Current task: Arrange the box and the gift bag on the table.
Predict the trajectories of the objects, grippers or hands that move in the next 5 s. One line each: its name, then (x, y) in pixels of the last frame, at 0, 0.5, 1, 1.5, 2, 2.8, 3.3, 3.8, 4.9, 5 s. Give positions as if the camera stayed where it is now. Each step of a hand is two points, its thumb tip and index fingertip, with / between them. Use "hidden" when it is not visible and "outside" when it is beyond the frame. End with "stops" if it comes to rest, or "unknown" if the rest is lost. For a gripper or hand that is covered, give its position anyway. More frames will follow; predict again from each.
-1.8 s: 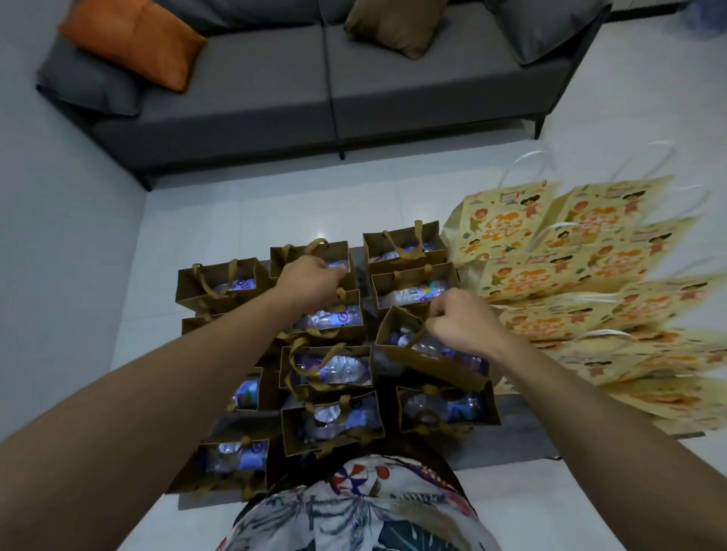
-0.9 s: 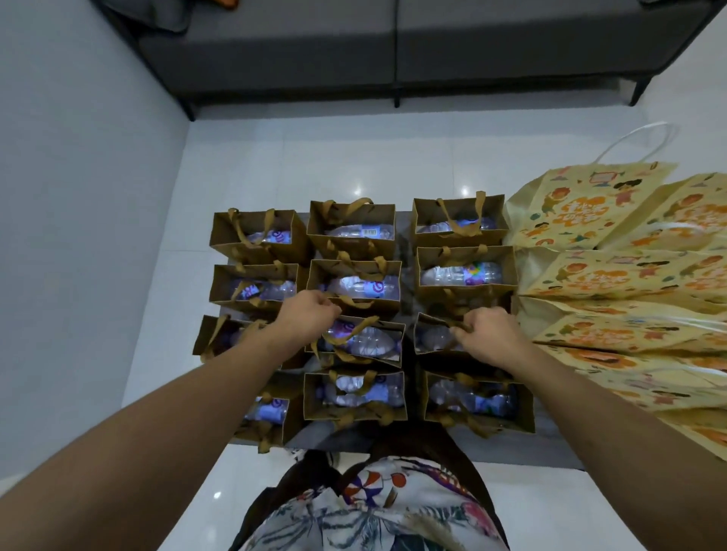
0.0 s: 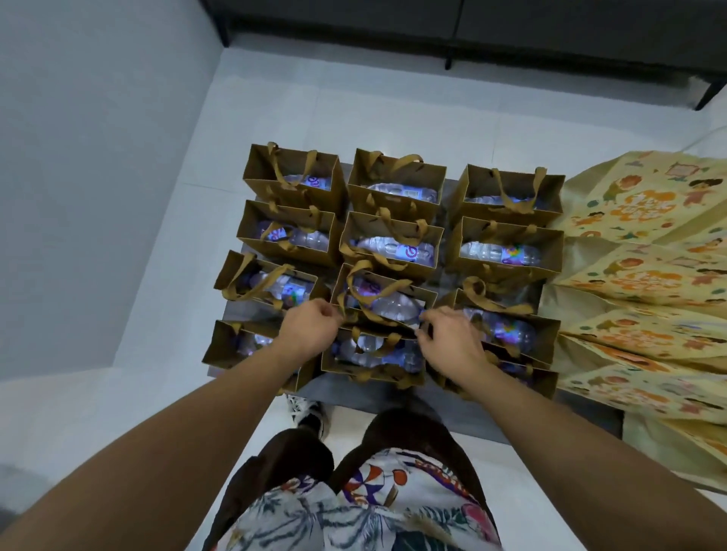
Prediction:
brown paper gift bag with bottle: (507, 252) (507, 252) (507, 252) (507, 252) (504, 250) (502, 248) (501, 251) (506, 250) (513, 245) (520, 242)
left hand: (340, 312)/(337, 316) (329, 322)/(328, 314) (328, 308)/(330, 302) (375, 295)/(379, 293) (434, 295)/(439, 294) (436, 284)/(439, 283) (443, 289)/(445, 289) (452, 287)/(452, 286) (461, 269)/(463, 270) (472, 260)/(475, 260)
right hand: (419, 327)/(423, 317) (416, 285)/(414, 262) (398, 243)/(400, 253) (457, 258)/(455, 241) (523, 265)/(511, 259) (531, 274)/(508, 228) (522, 270)/(521, 231) (549, 243)/(545, 231) (516, 238)/(527, 249) (534, 228)/(541, 237)

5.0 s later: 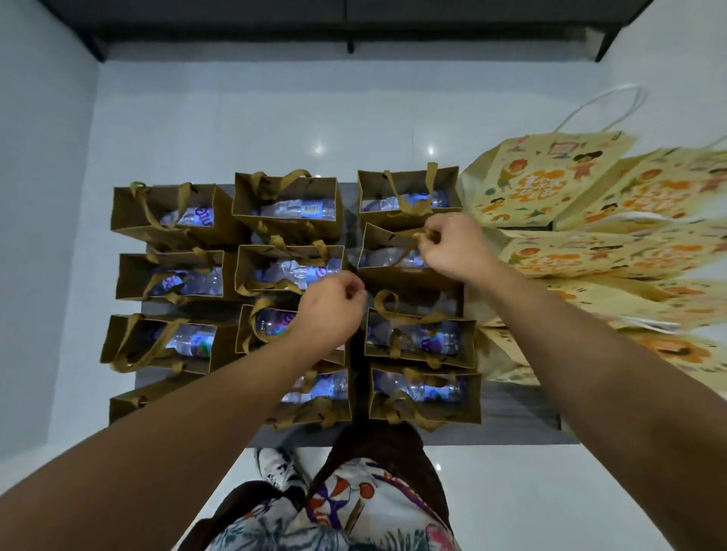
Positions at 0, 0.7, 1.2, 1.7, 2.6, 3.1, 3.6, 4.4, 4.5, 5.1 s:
brown paper gift bag with bottle: (411, 257) (192, 359) outside outside outside outside outside (41, 529) (66, 506) (151, 444)
brown paper gift bag with bottle: (145, 400) (145, 400) (145, 400) (145, 400) (161, 416) (65, 503) outside outside (172, 516) (320, 362)
left hand: (361, 288)/(366, 286) (63, 196)/(54, 209) outside outside outside outside outside outside/(4, 514) (28, 494)/(33, 503) (122, 444)/(121, 450)
right hand: (421, 240)/(425, 251) (97, 242)/(126, 252) outside outside (153, 452)/(167, 435) (39, 480)/(77, 489) outside outside/(92, 513) (79, 396)/(179, 452) (354, 249)/(380, 327)

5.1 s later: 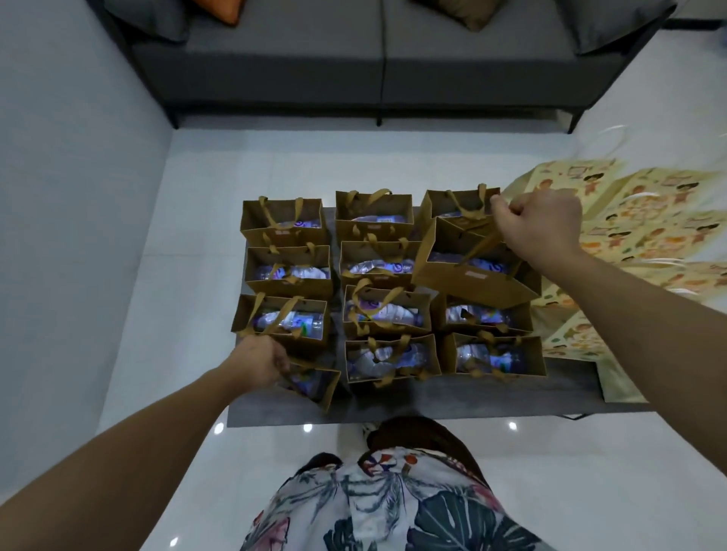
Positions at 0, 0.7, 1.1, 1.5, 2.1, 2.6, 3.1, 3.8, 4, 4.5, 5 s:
brown paper gift bag with bottle: (295, 382) (294, 369) (291, 365) (287, 366) (284, 360) stops
brown paper gift bag with bottle: (475, 266) (481, 252) (481, 247) (477, 252) (480, 279) (521, 234) (483, 247) (471, 259) stops
left hand: (282, 374)/(286, 375) (273, 357)/(277, 362) (286, 361)/(283, 352) (281, 362)/(278, 351) (331, 316)/(331, 294) (407, 283)/(398, 263) (419, 272)/(410, 257) (429, 267)/(421, 254) (432, 267)/(423, 255) (403, 301)/(396, 294) (374, 348)/(370, 339)
right hand: (500, 191)/(520, 234) (493, 193)/(510, 224) (499, 190)/(515, 219) (499, 187)/(520, 222) (526, 192)/(547, 232) (526, 188)/(548, 217) (481, 222)/(493, 241) (477, 208)/(470, 211) (472, 207)/(467, 208) (419, 269)/(416, 262) (400, 266)/(394, 265)

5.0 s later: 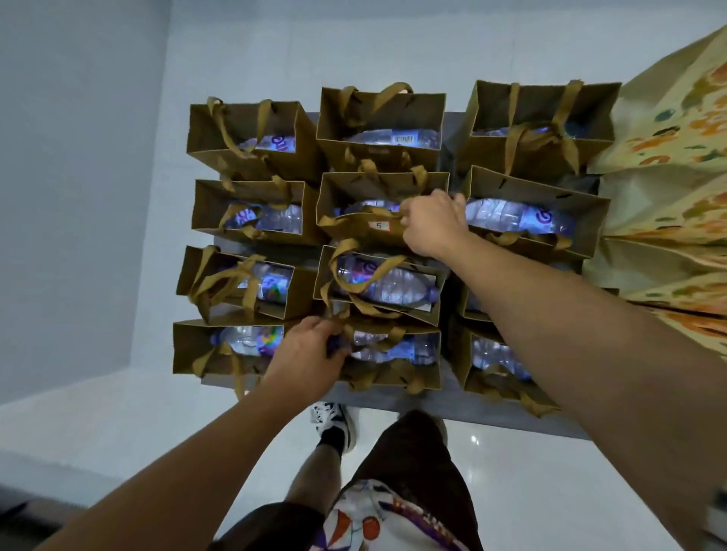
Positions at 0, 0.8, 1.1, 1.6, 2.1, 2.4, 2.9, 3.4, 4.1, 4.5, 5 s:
brown paper gift bag with bottle: (381, 209) (382, 207) (379, 209) (382, 205) (384, 206) (382, 206) (382, 208) (388, 210) (384, 210) (365, 207) (359, 137)
brown paper gift bag with bottle: (381, 131) (381, 131) (381, 131) (381, 131) (381, 131) (383, 131) (381, 129) (382, 122) (375, 112) (359, 31) outside
left hand: (342, 347)/(343, 330) (302, 340)/(302, 320) (320, 317)/(318, 298) (354, 185)/(349, 170) (349, 158)/(341, 100) (349, 169)/(359, 95) (376, 147)/(393, 124) (460, 135)/(446, 120) (391, 43)/(406, 114) outside outside
right hand: (408, 220)/(401, 216) (377, 237)/(396, 199) (366, 238)/(371, 228) (381, 211)/(400, 214) (400, 217)/(411, 218) (402, 216)/(411, 216) (405, 207)/(412, 214) (397, 209)/(402, 213) (392, 215)/(401, 217) (380, 188)/(395, 186) (351, 38)/(343, 30)

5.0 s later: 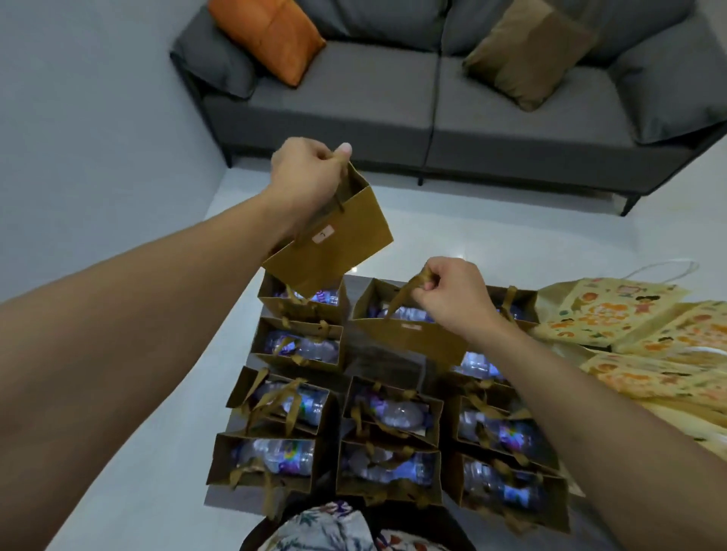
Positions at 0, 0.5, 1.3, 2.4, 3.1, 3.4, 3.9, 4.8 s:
brown paper gift bag with bottle: (409, 322) (390, 300) (414, 313) stops
brown paper gift bag with bottle: (327, 233) (258, 267) (313, 287) (357, 334) (339, 351) (344, 354) (357, 363) (366, 345)
left hand: (350, 141)/(346, 174) (267, 185)/(274, 215) (349, 230)/(344, 259) (389, 280)/(379, 301) (363, 297)/(358, 317) (369, 298)/(362, 320) (389, 314)/(376, 327) (397, 298)/(387, 315)
right hand: (421, 290)/(425, 294) (391, 276)/(401, 283) (378, 257)/(375, 281) (397, 431)/(387, 400) (395, 402)/(400, 407) (396, 418)/(399, 402) (408, 481)/(402, 482) (423, 503)/(386, 462)

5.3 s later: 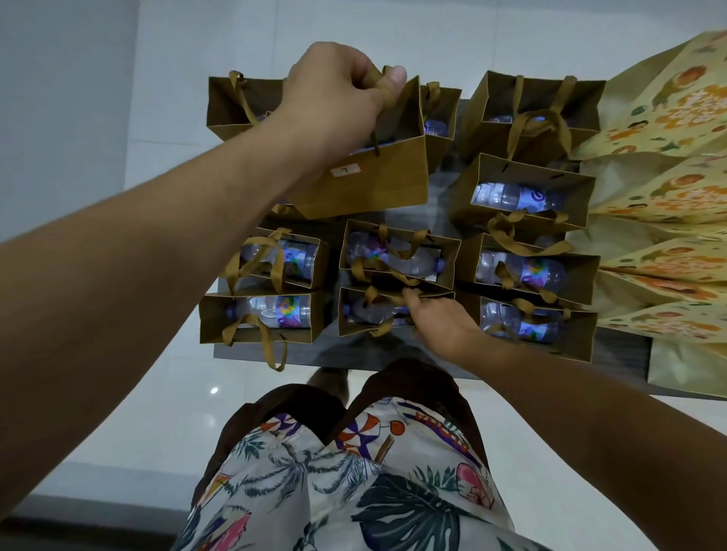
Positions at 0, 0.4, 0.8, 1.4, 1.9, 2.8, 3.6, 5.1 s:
brown paper gift bag with bottle: (352, 157) (350, 159) (346, 168) (346, 160) (259, 37) (187, 67) (244, 144) (415, 262)
brown paper gift bag with bottle: (400, 255) (400, 255) (400, 255) (400, 255) (400, 255) (400, 255) (401, 269) (424, 358)
brown paper gift bag with bottle: (394, 312) (393, 316) (395, 323) (388, 366) (410, 271) (387, 185) (408, 194) (408, 194)
left hand: (399, 61)/(384, 105) (397, 65)/(377, 111) (406, 64)/(380, 113) outside/(397, 63) outside outside (271, 14)/(273, 81) (486, 258)/(471, 283)
right hand: (421, 323)/(407, 284) (438, 333)/(427, 328) (443, 349)/(441, 339) (431, 349)/(429, 347) (487, 244)/(488, 250) (422, 180)/(419, 161) (392, 309)/(386, 306) (479, 250)/(467, 264)

